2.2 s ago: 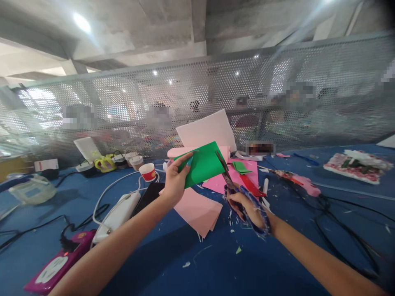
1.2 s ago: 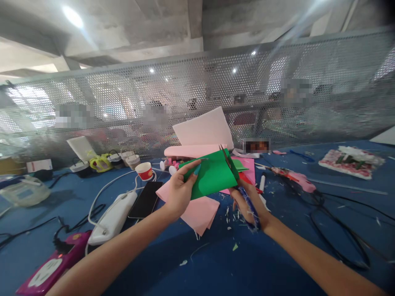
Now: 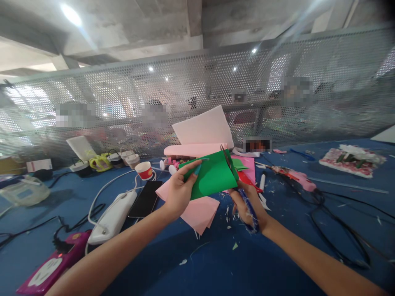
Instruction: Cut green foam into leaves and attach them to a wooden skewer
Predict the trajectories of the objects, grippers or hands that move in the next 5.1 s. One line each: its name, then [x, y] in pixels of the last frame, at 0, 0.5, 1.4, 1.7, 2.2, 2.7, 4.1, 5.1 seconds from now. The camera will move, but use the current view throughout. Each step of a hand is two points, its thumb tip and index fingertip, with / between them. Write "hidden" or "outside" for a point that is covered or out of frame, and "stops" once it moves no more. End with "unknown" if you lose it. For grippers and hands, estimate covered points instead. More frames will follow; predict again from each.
folded green foam sheet: [210, 174] [210, 174] [187, 171] [182, 176] stops
blue-handled scissors: [243, 195] [243, 195] [243, 193] [224, 197] [222, 213] stops
thin green foam strip: hidden hidden [240, 178] [240, 178] [233, 183] [213, 182] [210, 188] [214, 187]
left hand: [198, 172]/[200, 162] [197, 172]/[200, 162] [182, 169]/[178, 155] [196, 179]/[201, 163] [198, 189]/[205, 178] [211, 190]/[204, 165] [202, 181]/[202, 182] [210, 191]/[209, 176]
right hand: [228, 188]/[228, 194] [229, 187]/[231, 197] [229, 184]/[239, 198] [218, 202]/[224, 205] [240, 188]/[232, 175] [221, 175]/[220, 173] [227, 180]/[229, 178] [214, 187]/[213, 185]

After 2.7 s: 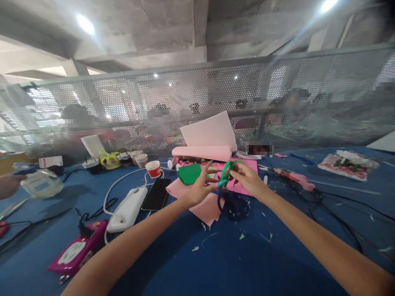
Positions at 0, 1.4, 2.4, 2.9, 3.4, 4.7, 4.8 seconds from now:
thin green foam strip: [225, 174] [221, 181] [225, 180] [226, 186] [222, 183] [227, 186] [229, 182]
left hand: [220, 185]/[213, 163] [211, 178]/[210, 179] [219, 187]/[216, 175] [216, 187]/[215, 185] [220, 188]/[217, 191] [223, 195]/[222, 192] [222, 191]/[220, 190]
right hand: [229, 171]/[228, 171] [235, 177]/[235, 175] [222, 184]/[221, 182] [224, 186]/[227, 185] [227, 182]/[223, 179] [227, 184]/[227, 185] [229, 182]/[230, 183]

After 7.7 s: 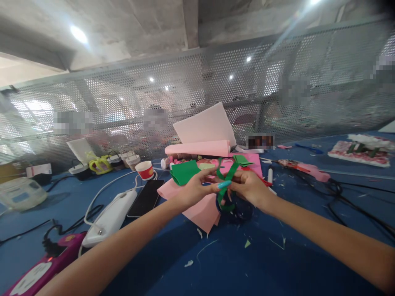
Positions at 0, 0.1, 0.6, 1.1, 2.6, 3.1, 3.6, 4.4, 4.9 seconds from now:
thin green foam strip: [227, 178] [226, 182] [220, 180] [223, 181] [222, 176] [218, 176] [214, 176] [219, 177] [223, 178]
left hand: [227, 189]/[224, 170] [229, 186]/[229, 177] [213, 168]/[215, 167] unknown
right hand: [220, 184]/[218, 182] [218, 186]/[214, 180] [221, 176]/[220, 183] [223, 174]/[227, 181] [223, 179]/[226, 166] [224, 178]/[219, 174] [221, 186]/[216, 182] [229, 173]/[228, 172] [228, 173]/[228, 172]

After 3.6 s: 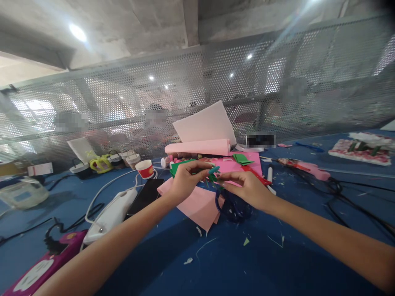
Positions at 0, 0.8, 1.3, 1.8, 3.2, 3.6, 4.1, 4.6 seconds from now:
thin green foam strip: [214, 175] [218, 175] [222, 177] [218, 182] [220, 175] [221, 186] [225, 188] [245, 167]
left hand: [212, 171]/[212, 168] [218, 186]/[223, 167] [220, 188]/[222, 166] [221, 189]/[225, 176] [223, 189]/[223, 166] [214, 191]/[225, 180] [211, 187]/[211, 173] [200, 160]/[207, 166]
right hand: [221, 185]/[216, 181] [228, 172]/[227, 171] [228, 172]/[227, 171] [224, 184]/[222, 175] [224, 175]/[232, 189] [225, 191]/[227, 192] [231, 186]/[228, 184] [256, 159]/[251, 173]

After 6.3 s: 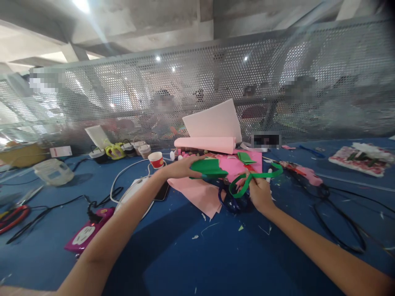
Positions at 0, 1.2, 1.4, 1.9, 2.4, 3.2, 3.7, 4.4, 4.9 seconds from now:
folded green foam sheet: [209, 168] [220, 164] stops
thin green foam strip: [250, 177] [242, 179] [243, 176] [241, 170] [233, 181] [227, 199] [230, 190] [235, 179] [237, 175]
left hand: [203, 176]/[208, 157] [228, 190]/[231, 185] [225, 184]/[224, 186] [224, 185]/[226, 185] [228, 189]/[231, 185] [231, 196]/[228, 191] unknown
right hand: [245, 172]/[241, 181] [241, 177]/[234, 175] [241, 175]/[234, 173] [243, 170]/[238, 180] [240, 175]/[240, 184] [246, 186]/[238, 161] [224, 214]/[225, 170] [241, 174]/[236, 182] [241, 173]/[236, 172]

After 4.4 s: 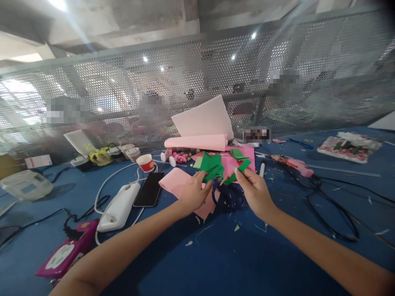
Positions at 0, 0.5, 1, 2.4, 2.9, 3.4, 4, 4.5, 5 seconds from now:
thin green foam strip: [227, 178] [229, 173] [223, 187] [218, 203] [213, 207] [207, 202] [212, 206] [211, 209] [211, 210]
left hand: [212, 181]/[211, 183] [220, 177]/[223, 185] [219, 176]/[217, 180] [225, 187]/[225, 181] [218, 183]/[220, 178] [211, 181]/[217, 175] [212, 182]/[220, 171] [213, 189]/[223, 185] [215, 190]/[223, 185]
right hand: [233, 172]/[228, 181] [232, 171]/[228, 171] [231, 178]/[225, 190] [221, 179]/[216, 186] [234, 168]/[216, 186] [230, 171]/[208, 185] [232, 170]/[217, 186] [235, 170]/[222, 183] [235, 170]/[224, 182]

